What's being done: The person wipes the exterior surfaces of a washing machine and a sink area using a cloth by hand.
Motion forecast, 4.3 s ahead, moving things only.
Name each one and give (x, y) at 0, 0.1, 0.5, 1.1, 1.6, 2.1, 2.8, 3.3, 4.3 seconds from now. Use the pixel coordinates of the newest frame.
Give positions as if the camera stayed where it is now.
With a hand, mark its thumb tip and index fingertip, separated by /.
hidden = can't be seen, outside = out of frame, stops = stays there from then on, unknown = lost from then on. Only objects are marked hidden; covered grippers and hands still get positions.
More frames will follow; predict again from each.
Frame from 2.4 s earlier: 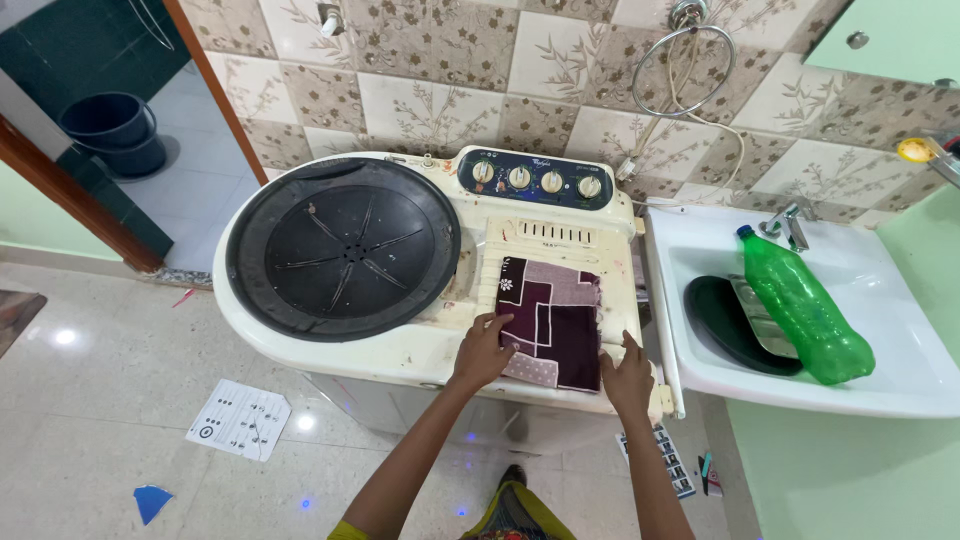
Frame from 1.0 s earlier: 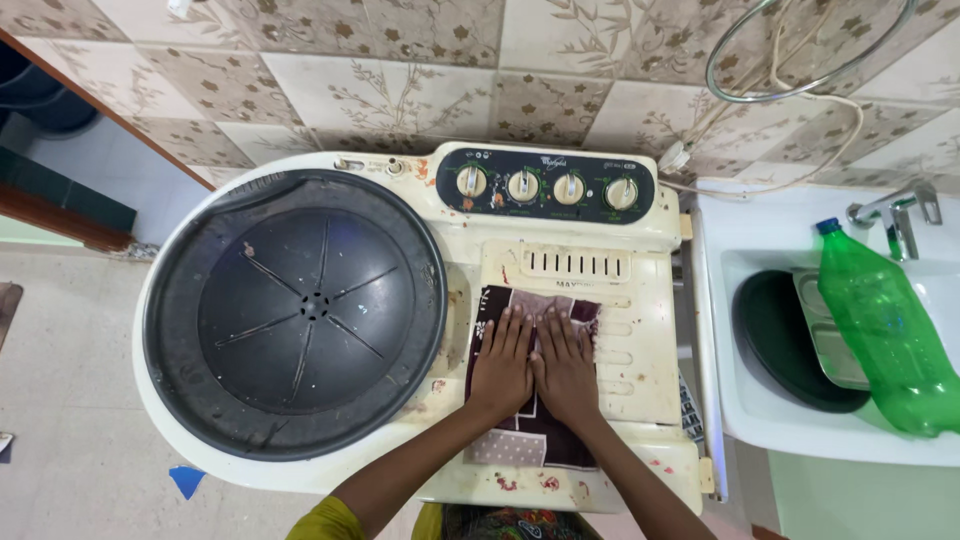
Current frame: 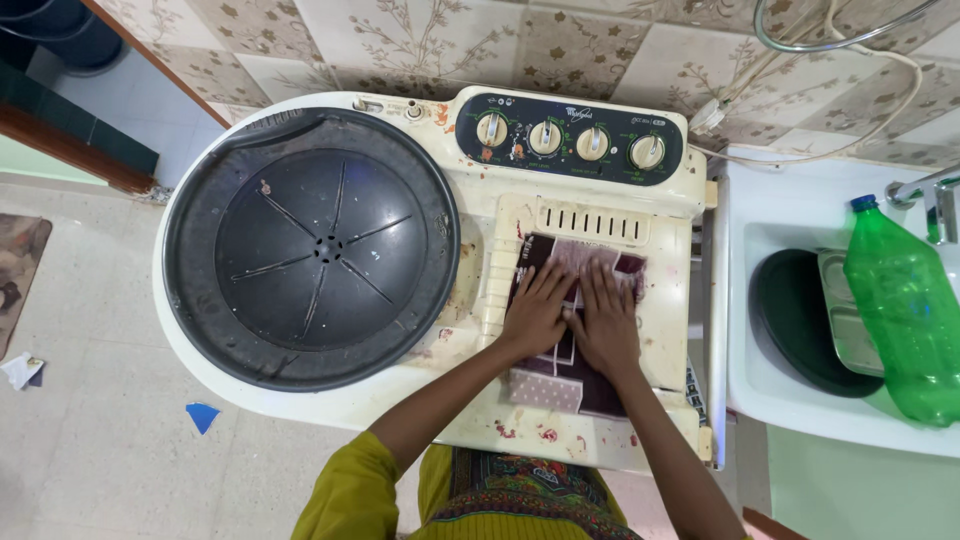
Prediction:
maroon patterned cloth: (573, 327) (571, 366) (568, 415) (612, 461) (615, 456) (686, 444) (736, 396) (749, 330) (806, 332)
cream ribbed washing machine lid: (588, 294) (588, 294) (597, 284) (830, 312) (771, 334) (784, 319) stops
left hand: (566, 310)/(570, 271) (545, 331)/(546, 285) (533, 299)/(496, 261) (937, 416)/(934, 317) (713, 395)/(741, 361) (673, 378)/(676, 360) (733, 381)/(727, 348) (743, 296)/(723, 265) (812, 296)/(802, 259)
right hand: (564, 310)/(586, 268) (556, 358)/(583, 309) (589, 422)/(584, 395) (608, 470)/(611, 442) (618, 473)/(628, 451) (740, 446)/(751, 433) (748, 391)/(748, 380) (748, 299)/(751, 269) (817, 298)/(822, 269)

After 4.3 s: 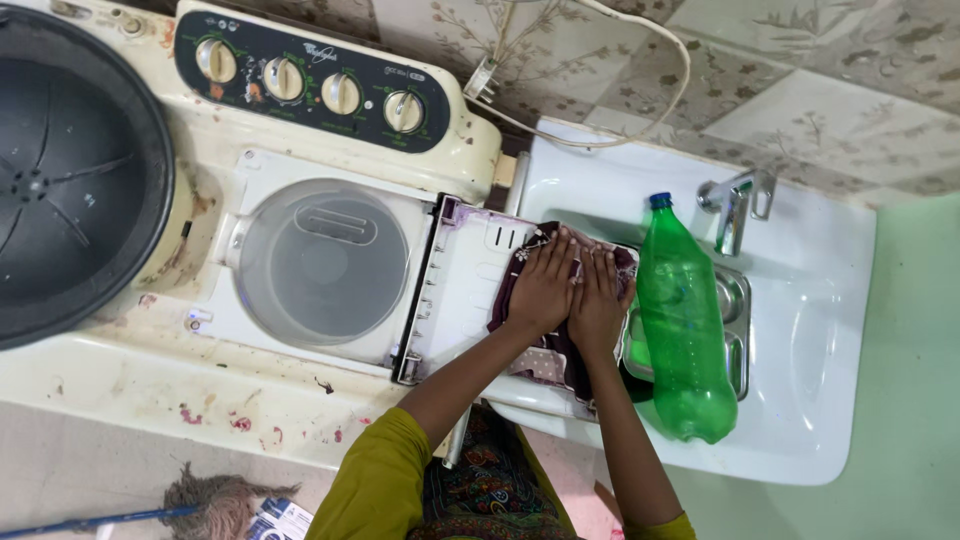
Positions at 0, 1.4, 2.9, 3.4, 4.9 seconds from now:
maroon patterned cloth: (561, 315) (519, 336) (526, 335) (525, 326) (530, 305)
left hand: (573, 277)/(570, 237) (503, 321)/(459, 307) (510, 347)/(470, 324) (510, 339)/(467, 309) (515, 314)/(475, 285)
right hand: (577, 280)/(587, 249) (509, 322)/(474, 301) (492, 320)/(460, 309) (485, 309)/(456, 295) (491, 285)/(462, 273)

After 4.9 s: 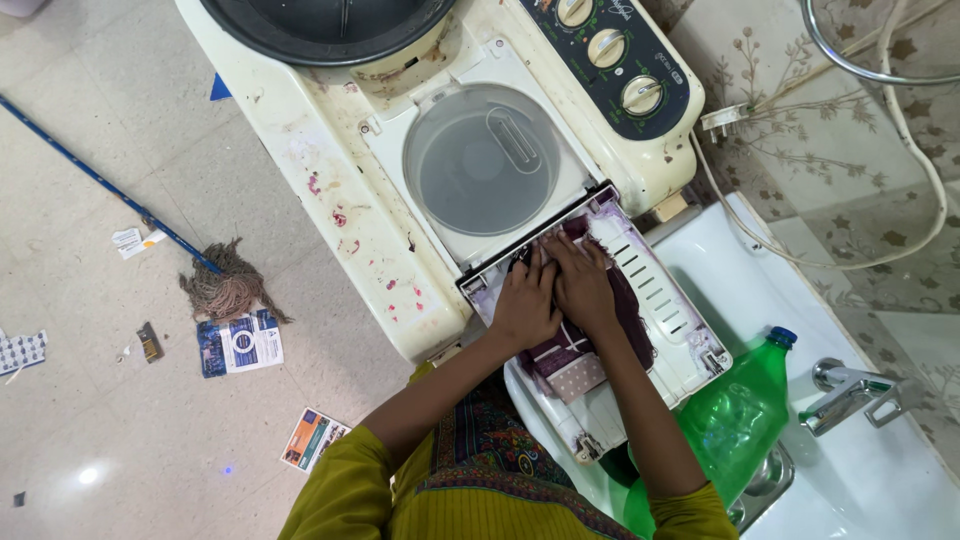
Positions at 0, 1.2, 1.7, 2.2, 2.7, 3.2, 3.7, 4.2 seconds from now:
maroon patterned cloth: (578, 315) (619, 339) (564, 325) (537, 338) (541, 348) (524, 326) (520, 331) (526, 341)
left hand: (559, 311)/(551, 263) (605, 332)/(614, 289) (552, 332)/(542, 286) (487, 342)/(487, 315) (459, 280)/(462, 268) (454, 261)/(453, 256) stops
right hand: (563, 274)/(550, 244) (620, 301)/(633, 264) (551, 293)/(545, 256) (509, 322)/(486, 288) (519, 324)/(494, 290) (502, 303)/(485, 270) (503, 316)/(481, 279) (497, 342)/(479, 302)

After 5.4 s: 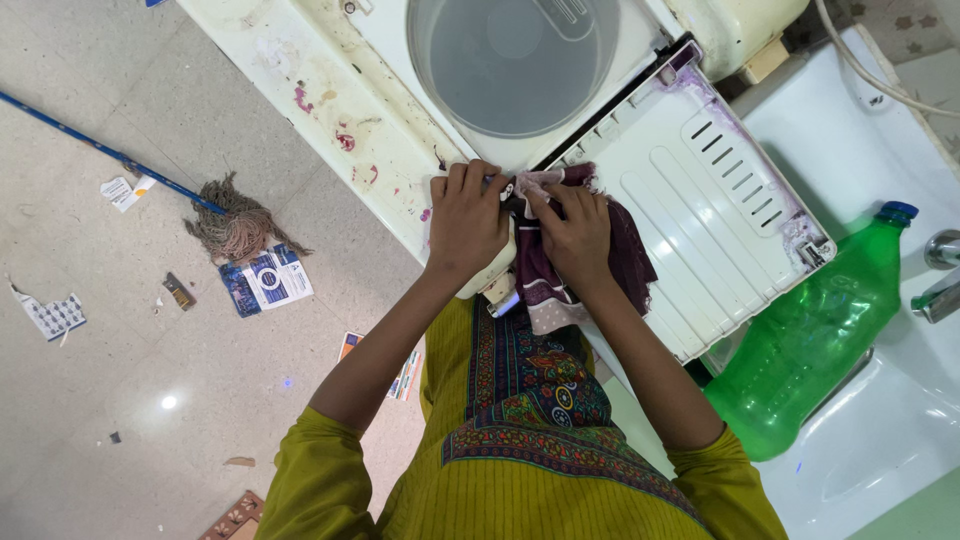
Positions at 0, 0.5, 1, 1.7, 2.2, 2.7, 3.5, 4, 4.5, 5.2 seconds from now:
maroon patterned cloth: (579, 249) (584, 281) (582, 251) (575, 265) (571, 266) (588, 254) (577, 257) (576, 265) (577, 275) (639, 248)
right hand: (541, 213)/(530, 189) (553, 236)/(540, 217) (565, 211)/(546, 174) (530, 224)/(519, 203) (524, 205)/(518, 191) (531, 205)/(534, 200) (522, 205)/(526, 199) (521, 215)/(525, 211) (528, 218)/(525, 211) (615, 176)/(618, 157)

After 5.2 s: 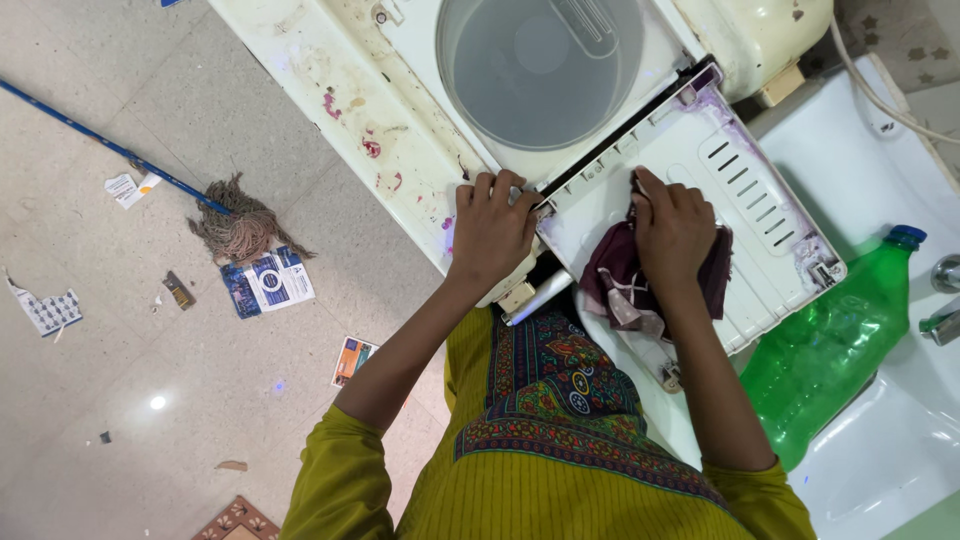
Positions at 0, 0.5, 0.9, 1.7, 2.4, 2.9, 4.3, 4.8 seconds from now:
maroon patterned cloth: (657, 267) (634, 264) (638, 265) (649, 267) (645, 257) (644, 272) (647, 282) (638, 286)
left hand: (534, 214)/(534, 197) (536, 214)/(536, 197) (533, 213)/(535, 198) (530, 216)/(534, 201) (529, 216)/(532, 200) (528, 218)/(530, 202) (611, 276)/(585, 223) (597, 262)/(585, 216)
right hand: (637, 196)/(641, 177) (579, 224)/(565, 208) (574, 225)/(565, 202) (586, 196)/(593, 188) (615, 176)/(619, 161) (579, 212)/(582, 188) (596, 185)/(603, 180) (592, 200)/(589, 189)

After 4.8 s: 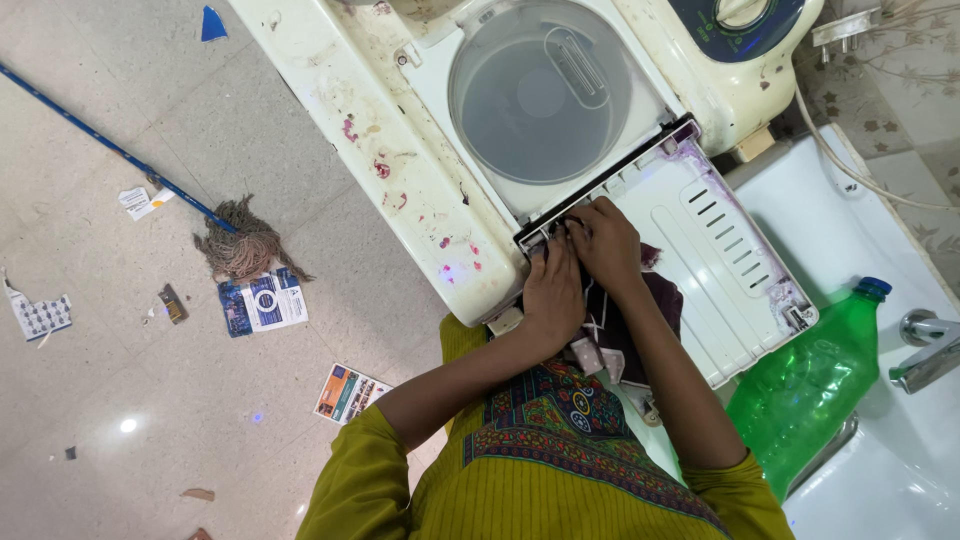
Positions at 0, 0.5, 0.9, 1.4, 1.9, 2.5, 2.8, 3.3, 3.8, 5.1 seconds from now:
maroon patterned cloth: (612, 307) (610, 315) (623, 330) (630, 310) (627, 270) (626, 247) (619, 298) (643, 281) (657, 247) (690, 304)
left hand: (575, 286)/(566, 241) (583, 293)/(565, 246) (596, 311)/(583, 258) (612, 279)/(612, 229) (619, 247)/(620, 209) (621, 227)/(622, 186) (604, 286)/(609, 239) (618, 260)/(623, 218) (642, 220)/(649, 182) (694, 281)/(712, 241)
right hand: (572, 223)/(570, 214) (579, 233)/(567, 219) (600, 247)/(588, 232) (634, 219)/(636, 199) (629, 197)/(631, 180) (616, 224)/(630, 198) (599, 295)/(617, 266) (624, 283)/(638, 244) (651, 233)/(674, 195) (689, 295)/(724, 271)

